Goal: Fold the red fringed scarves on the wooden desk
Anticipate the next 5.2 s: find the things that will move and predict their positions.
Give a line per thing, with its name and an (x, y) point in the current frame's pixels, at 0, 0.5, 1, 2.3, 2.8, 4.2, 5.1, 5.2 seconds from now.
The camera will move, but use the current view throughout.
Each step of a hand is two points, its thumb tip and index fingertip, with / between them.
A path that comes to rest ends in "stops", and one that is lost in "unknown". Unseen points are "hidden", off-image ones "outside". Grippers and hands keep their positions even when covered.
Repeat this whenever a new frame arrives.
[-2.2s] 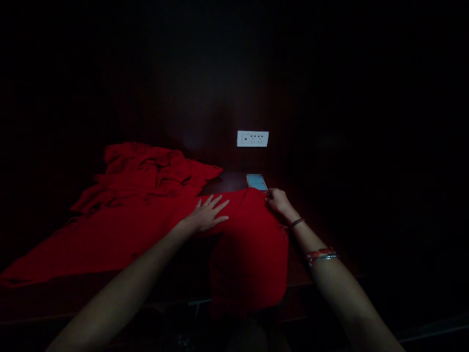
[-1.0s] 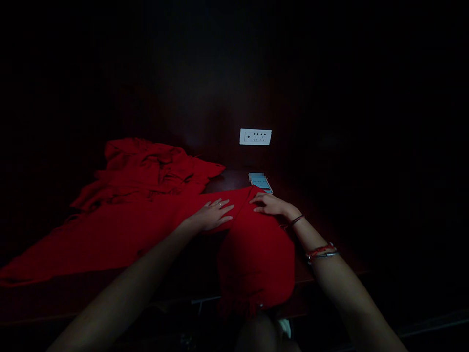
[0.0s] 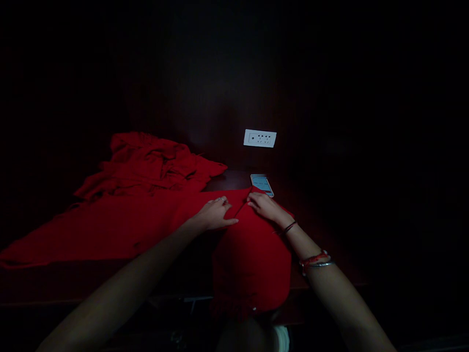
red fringed scarf: (232, 227) (234, 224) (235, 226) (226, 223) (224, 230) (222, 231) (230, 226) (232, 224)
left hand: (237, 220)/(232, 207) (242, 225)/(240, 208) (241, 219)/(239, 216) (230, 215)/(228, 218) (231, 227)/(223, 224) (219, 267)/(228, 238) (248, 206)/(243, 194) (253, 205)/(248, 192)
right hand: (249, 203)/(246, 203) (249, 213)/(245, 200) (253, 207)/(250, 209) (254, 193)/(252, 193) (237, 214)/(230, 207) (242, 243)/(238, 222) (266, 203)/(269, 194) (272, 198)/(273, 196)

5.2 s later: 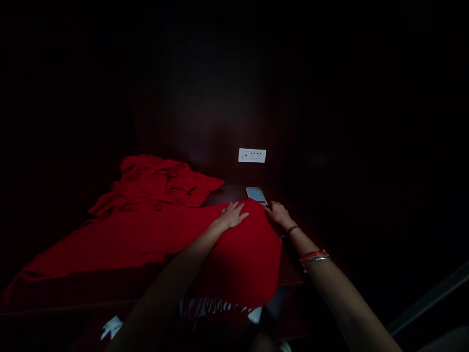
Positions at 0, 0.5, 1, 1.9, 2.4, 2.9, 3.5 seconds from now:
left hand: (248, 215)/(243, 204) (246, 216)/(245, 207) (240, 211)/(244, 206) (233, 212)/(233, 209) (227, 222)/(231, 215) (239, 197)/(239, 192) (243, 218)/(242, 207)
right hand: (265, 208)/(266, 206) (267, 205)/(267, 207) (268, 207)/(269, 211) (268, 209)/(268, 199) (263, 210)/(261, 208) (264, 208)/(262, 205) (250, 219)/(251, 210)

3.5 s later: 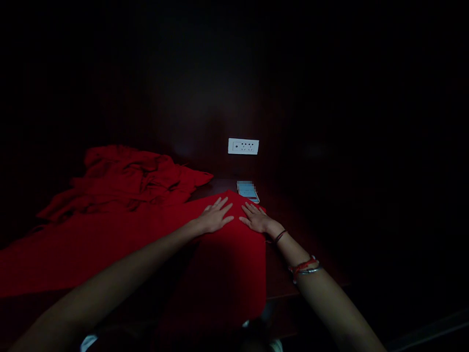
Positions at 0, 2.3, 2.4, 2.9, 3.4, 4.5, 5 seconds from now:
red fringed scarf: (221, 235) (191, 236) (191, 238) (219, 237) (239, 234) (227, 232) (228, 231)
left hand: (231, 216)/(231, 204) (72, 215)/(62, 205) (126, 191)/(118, 169) (233, 192)/(230, 168) (220, 199)/(223, 195) (207, 213)/(211, 204) (205, 221)/(209, 209)
right hand: (238, 217)/(241, 206) (186, 219)/(185, 210) (170, 198)/(169, 201) (248, 188)/(245, 186) unknown

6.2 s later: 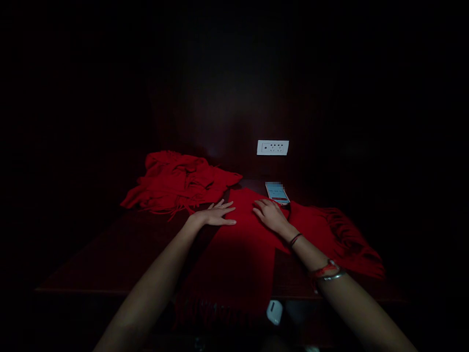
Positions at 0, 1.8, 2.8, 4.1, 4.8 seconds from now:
left hand: (235, 223)/(236, 209) (238, 215)/(239, 204) (234, 214)/(234, 208) (251, 216)/(249, 204) (242, 203)/(237, 195)
right hand: (255, 209)/(255, 203) (282, 219)/(283, 214) (271, 217)/(270, 206) (264, 220)/(265, 209) unknown

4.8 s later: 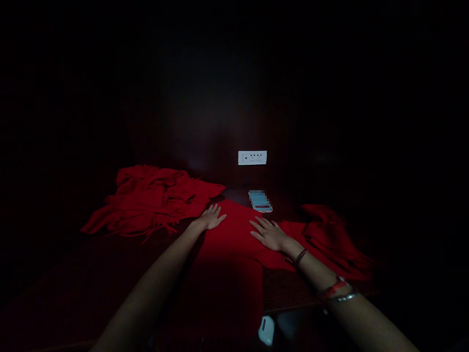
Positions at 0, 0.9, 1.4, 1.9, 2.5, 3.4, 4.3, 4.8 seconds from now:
left hand: (226, 214)/(220, 206) (232, 235)/(230, 221) (228, 234)/(230, 220) (234, 238)/(234, 224) unknown

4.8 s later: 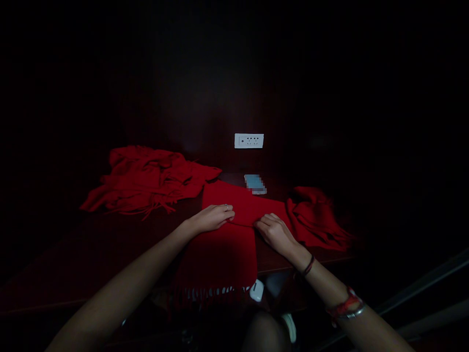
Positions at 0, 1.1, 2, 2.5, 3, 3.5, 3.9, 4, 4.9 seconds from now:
left hand: (228, 219)/(230, 222) (216, 219)/(220, 227) (233, 226)/(235, 227) (232, 216)/(234, 219) (225, 219)/(231, 210) (252, 230)/(260, 220) (257, 234)/(265, 234) (259, 235)/(263, 234) (220, 201)/(217, 195)
right hand: (258, 227)/(256, 229) (256, 230)/(248, 231) (252, 231)/(251, 231) (256, 236)/(247, 234) (273, 248)/(261, 238) (280, 241)/(271, 230) (288, 245)/(278, 237) (280, 243)/(273, 235) (265, 201)/(263, 204)

